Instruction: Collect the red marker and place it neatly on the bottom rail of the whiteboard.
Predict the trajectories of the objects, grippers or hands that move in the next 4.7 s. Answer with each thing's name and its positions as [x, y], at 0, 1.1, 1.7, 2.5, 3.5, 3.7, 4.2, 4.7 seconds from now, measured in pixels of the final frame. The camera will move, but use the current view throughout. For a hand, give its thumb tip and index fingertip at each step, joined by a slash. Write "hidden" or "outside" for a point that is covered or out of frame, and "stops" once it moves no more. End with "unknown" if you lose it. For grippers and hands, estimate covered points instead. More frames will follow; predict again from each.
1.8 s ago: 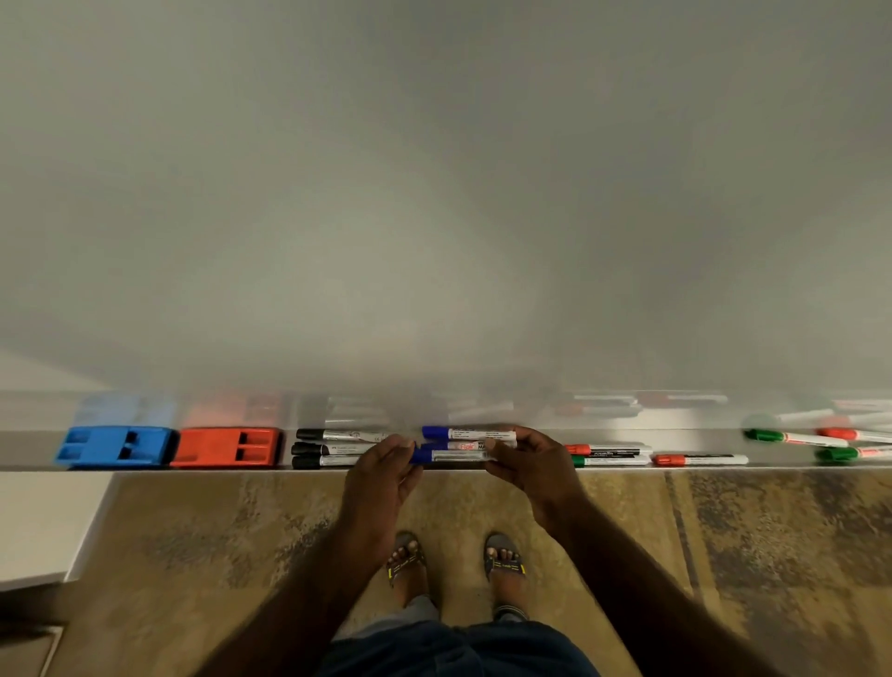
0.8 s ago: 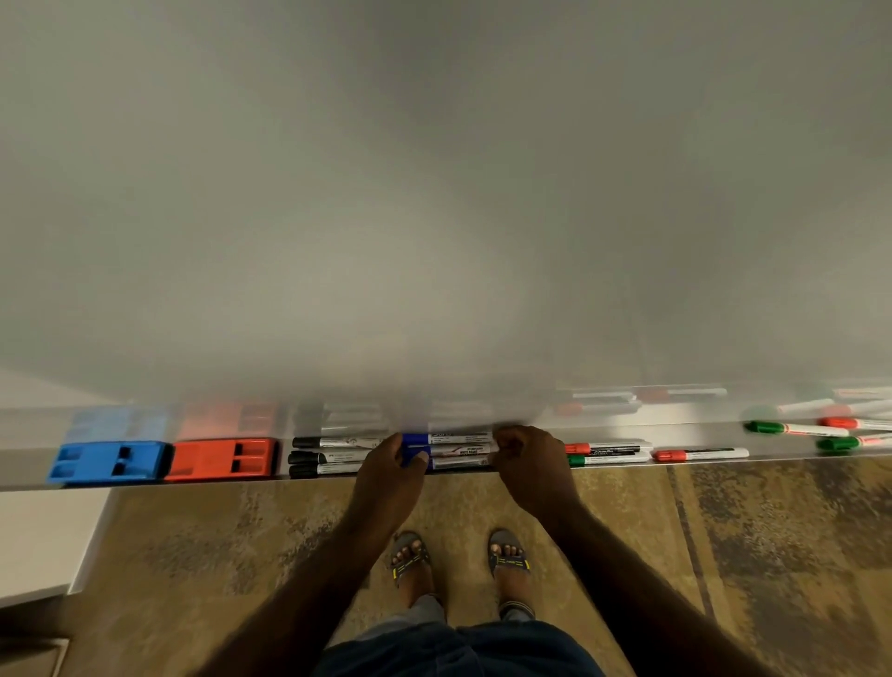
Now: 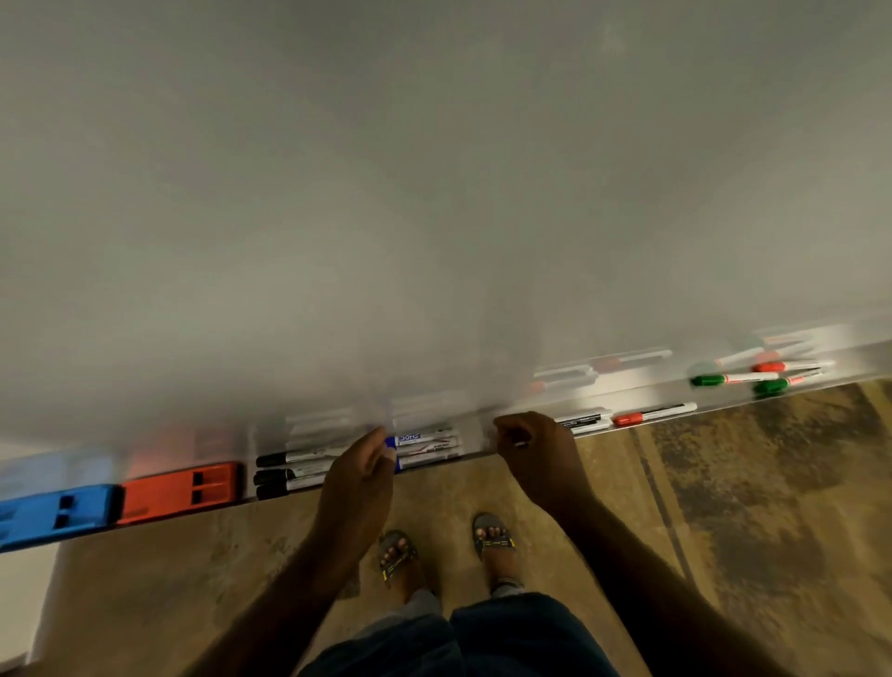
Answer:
red-capped marker: [566, 420] [570, 423] [576, 429] [537, 486] [557, 473] [569, 467] [609, 457] [621, 457]
slim green-capped marker: [578, 429] [578, 429] [574, 430] [568, 432] [673, 396] [674, 397] [680, 404] [680, 404]
left hand: [388, 447]/[382, 422] [564, 442]/[570, 442] [582, 426]/[585, 427] [531, 474]/[538, 469] [554, 460]/[561, 458] [566, 455]/[573, 453] [608, 443]/[612, 445] [623, 442]/[625, 443]
right hand: [502, 438]/[497, 427] [601, 428]/[582, 418] [609, 438]/[600, 437] [592, 431]/[569, 423] [696, 405]/[681, 396] [689, 413]/[677, 413] [681, 419]/[661, 409] [674, 423]/[666, 408]

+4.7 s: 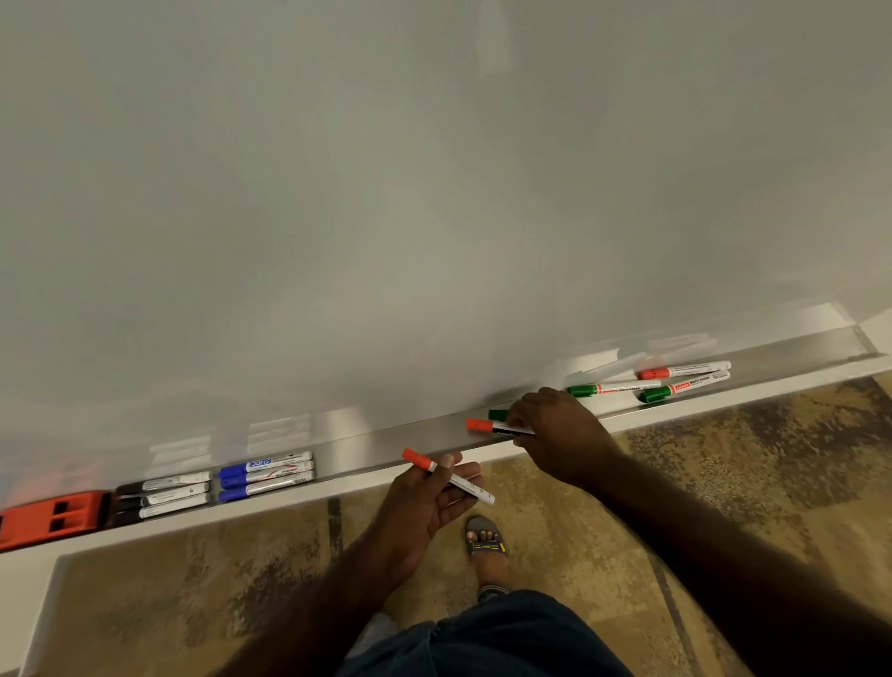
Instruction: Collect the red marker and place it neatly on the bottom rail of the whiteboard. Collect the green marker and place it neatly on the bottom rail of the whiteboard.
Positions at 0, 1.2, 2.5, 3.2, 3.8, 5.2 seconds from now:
red-capped marker: [449, 476] [494, 472] [463, 483] [359, 473] [359, 465] [364, 463]
red-capped marker with black label: [509, 429] [515, 470] [469, 470] [366, 461] [359, 454] [363, 452]
red-capped marker: [683, 370] [671, 373] [480, 462] [378, 447] [366, 441] [365, 442]
left hand: [447, 460]/[462, 460] [503, 453]/[512, 449] [476, 466]/[489, 461] [356, 454]/[374, 446] [313, 449]/[327, 444] [322, 453]/[331, 449]
right hand: [514, 437]/[508, 422] [699, 385]/[682, 377] [481, 468]/[482, 467] [398, 459]/[404, 450] [388, 445]/[395, 433] [414, 441]/[405, 428]

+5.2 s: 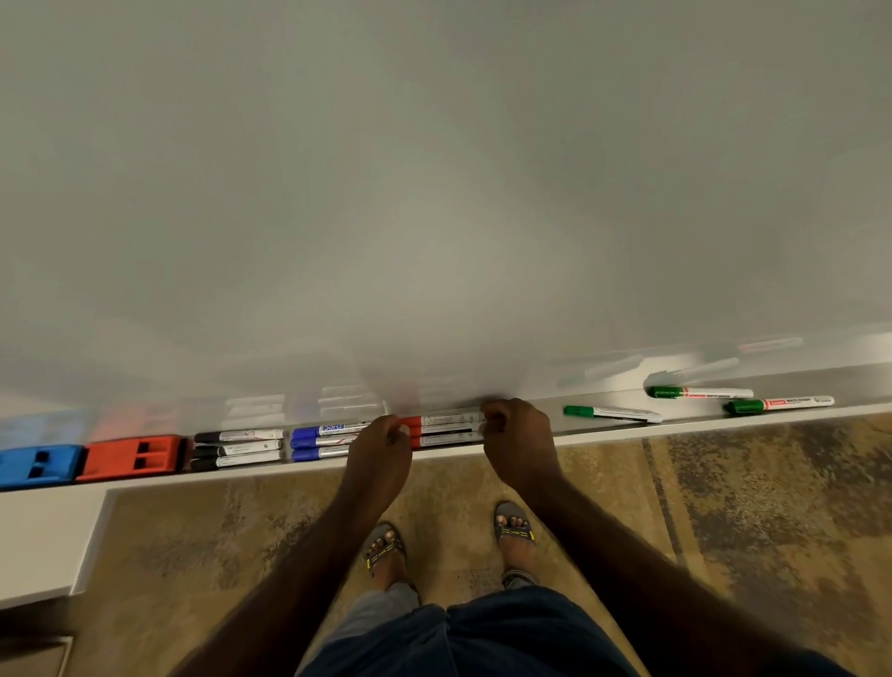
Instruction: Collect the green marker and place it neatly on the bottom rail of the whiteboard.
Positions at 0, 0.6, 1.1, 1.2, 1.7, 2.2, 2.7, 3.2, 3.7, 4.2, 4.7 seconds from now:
slim green-capped marker: [612, 413] [612, 413] [612, 410] [610, 410] [584, 439] [580, 449] [590, 448] [582, 465] [591, 470] [598, 465] [607, 464]
green-capped marker with red logo: [701, 392] [701, 392] [701, 392] [701, 392] [701, 392] [686, 394] [631, 412] [591, 463] [597, 469] [604, 465] [610, 459]
green-capped marker with red logo: [779, 405] [779, 405] [779, 405] [779, 405] [779, 405] [779, 405] [779, 405] [779, 405] [775, 409] [750, 414] [645, 451]
left hand: [401, 425]/[407, 422] [431, 426]/[436, 425] [547, 450]/[556, 449] [560, 448]/[568, 447] [582, 428]/[598, 434] [575, 433]/[593, 436] [587, 430]/[599, 431] [586, 443]/[591, 445] [594, 446]/[603, 449] [601, 441]/[610, 442] [612, 438]/[616, 438]
right hand: [493, 424]/[483, 410] [572, 422]/[563, 420] [628, 419]/[612, 405] [624, 419]/[610, 406] [612, 450]/[603, 437] [715, 410]/[701, 406] [646, 424]/[634, 408] [665, 436]/[642, 424] [787, 434]/[751, 404] [733, 413]/[717, 392] [617, 438]/[632, 424]

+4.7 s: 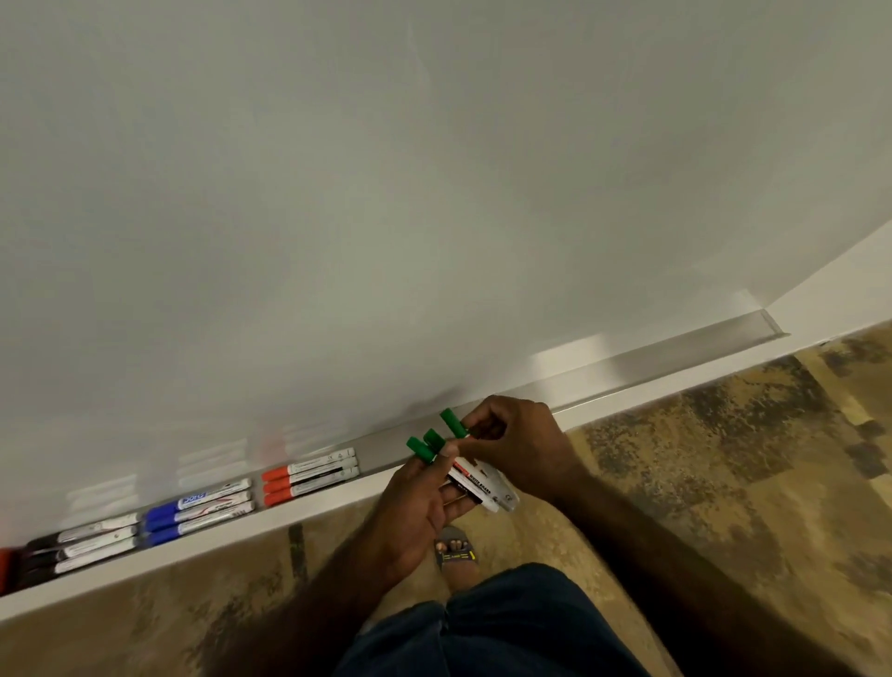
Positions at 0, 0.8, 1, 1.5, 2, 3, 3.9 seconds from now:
slim green-capped marker: [453, 475] [398, 466] [394, 465] [416, 454] [410, 452] [416, 448] [408, 450]
green-capped marker with red logo: [467, 468] [408, 453] [399, 453] [422, 440] [414, 437] [413, 436] [406, 438]
green-capped marker with red logo: [477, 455] [422, 441] [420, 440] [436, 425] [420, 425] [417, 424] [408, 427]
left hand: [452, 448]/[466, 446] [396, 443]/[405, 438] [392, 444]/[399, 441] [359, 450]/[358, 440] [381, 432]/[391, 441] [380, 430]/[385, 438] [368, 433]/[375, 436]
right hand: [448, 448]/[466, 431] [441, 446]/[447, 438] [444, 455]/[445, 440] [455, 437]/[458, 420] [436, 437]/[446, 420] [458, 424]/[455, 414] [439, 429]/[442, 411]

